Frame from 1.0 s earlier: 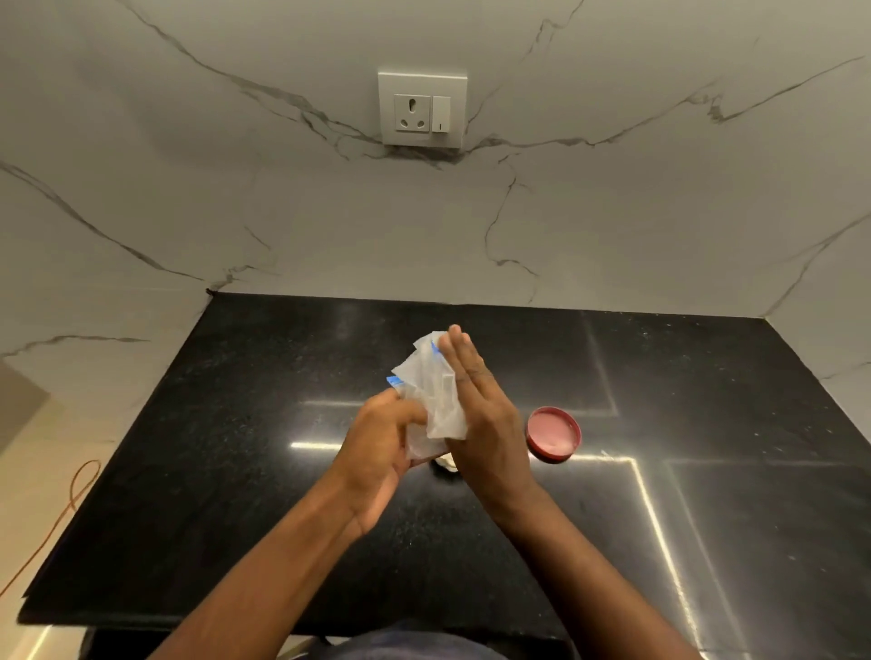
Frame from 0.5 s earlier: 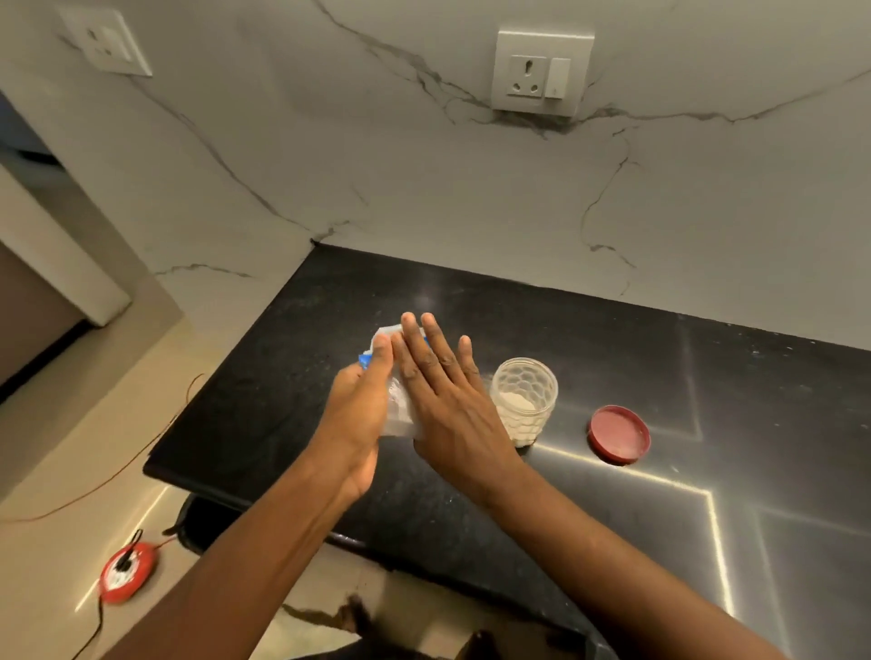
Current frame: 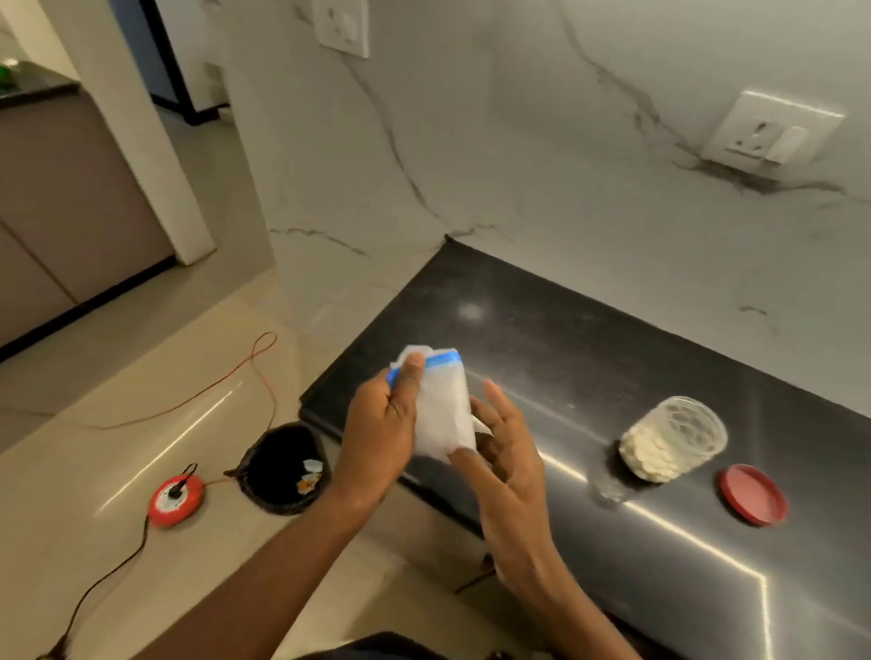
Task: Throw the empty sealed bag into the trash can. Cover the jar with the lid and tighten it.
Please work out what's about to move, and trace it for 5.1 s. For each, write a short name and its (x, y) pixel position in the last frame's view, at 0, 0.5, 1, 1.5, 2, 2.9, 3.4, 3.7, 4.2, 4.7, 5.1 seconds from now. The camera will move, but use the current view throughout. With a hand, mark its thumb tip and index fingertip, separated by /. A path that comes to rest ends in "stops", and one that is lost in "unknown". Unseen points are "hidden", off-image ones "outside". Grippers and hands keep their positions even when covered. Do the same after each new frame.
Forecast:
clear zip bag with blue seal: (435, 401) (251, 423) (283, 470) (297, 479) (292, 479) (292, 479) hidden hidden hidden hidden hidden
red round jar lid: (753, 494) (753, 494) (753, 494) (753, 494) (753, 494) (753, 494) (753, 494) (738, 477) (801, 426) (724, 425) (703, 421)
left hand: (412, 352)/(424, 378) (199, 376)/(186, 415) (199, 499)/(202, 507) (227, 503)/(230, 506) (179, 495)/(185, 491) (565, 495)/(562, 476) (694, 485)/(646, 408) (706, 480)/(673, 416) (709, 477)/(676, 413) (702, 475)/(674, 409) (692, 474)/(674, 413)
right hand: (452, 450)/(484, 381) (227, 435)/(226, 434) (272, 468)/(283, 471) (293, 481)/(303, 486) (227, 480)/(221, 482) (636, 528)/(639, 525) (726, 514)/(725, 456) (717, 490)/(719, 449) (767, 398)/(804, 401) (681, 438)/(721, 434) (674, 442)/(681, 397)

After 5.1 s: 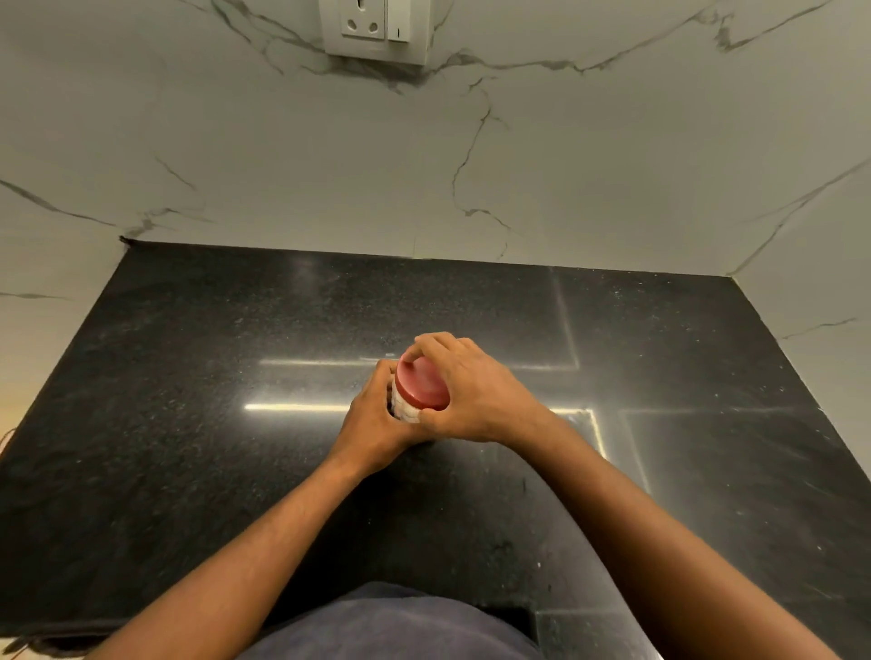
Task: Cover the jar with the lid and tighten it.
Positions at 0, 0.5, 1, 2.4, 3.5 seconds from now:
clear plastic jar with white contents: (412, 397) (415, 407) (413, 410) (409, 404) (338, 313)
red round jar lid: (425, 380) (420, 385) (417, 388) (420, 388) (335, 288)
left hand: (448, 426)/(418, 366) (450, 436)/(418, 368) (450, 436)/(417, 372) (450, 435)/(412, 372) (353, 336)/(325, 285)
right hand: (409, 413)/(405, 356) (381, 372)/(451, 363) (380, 372)/(450, 373) (417, 427)/(404, 350) (327, 325)/(358, 284)

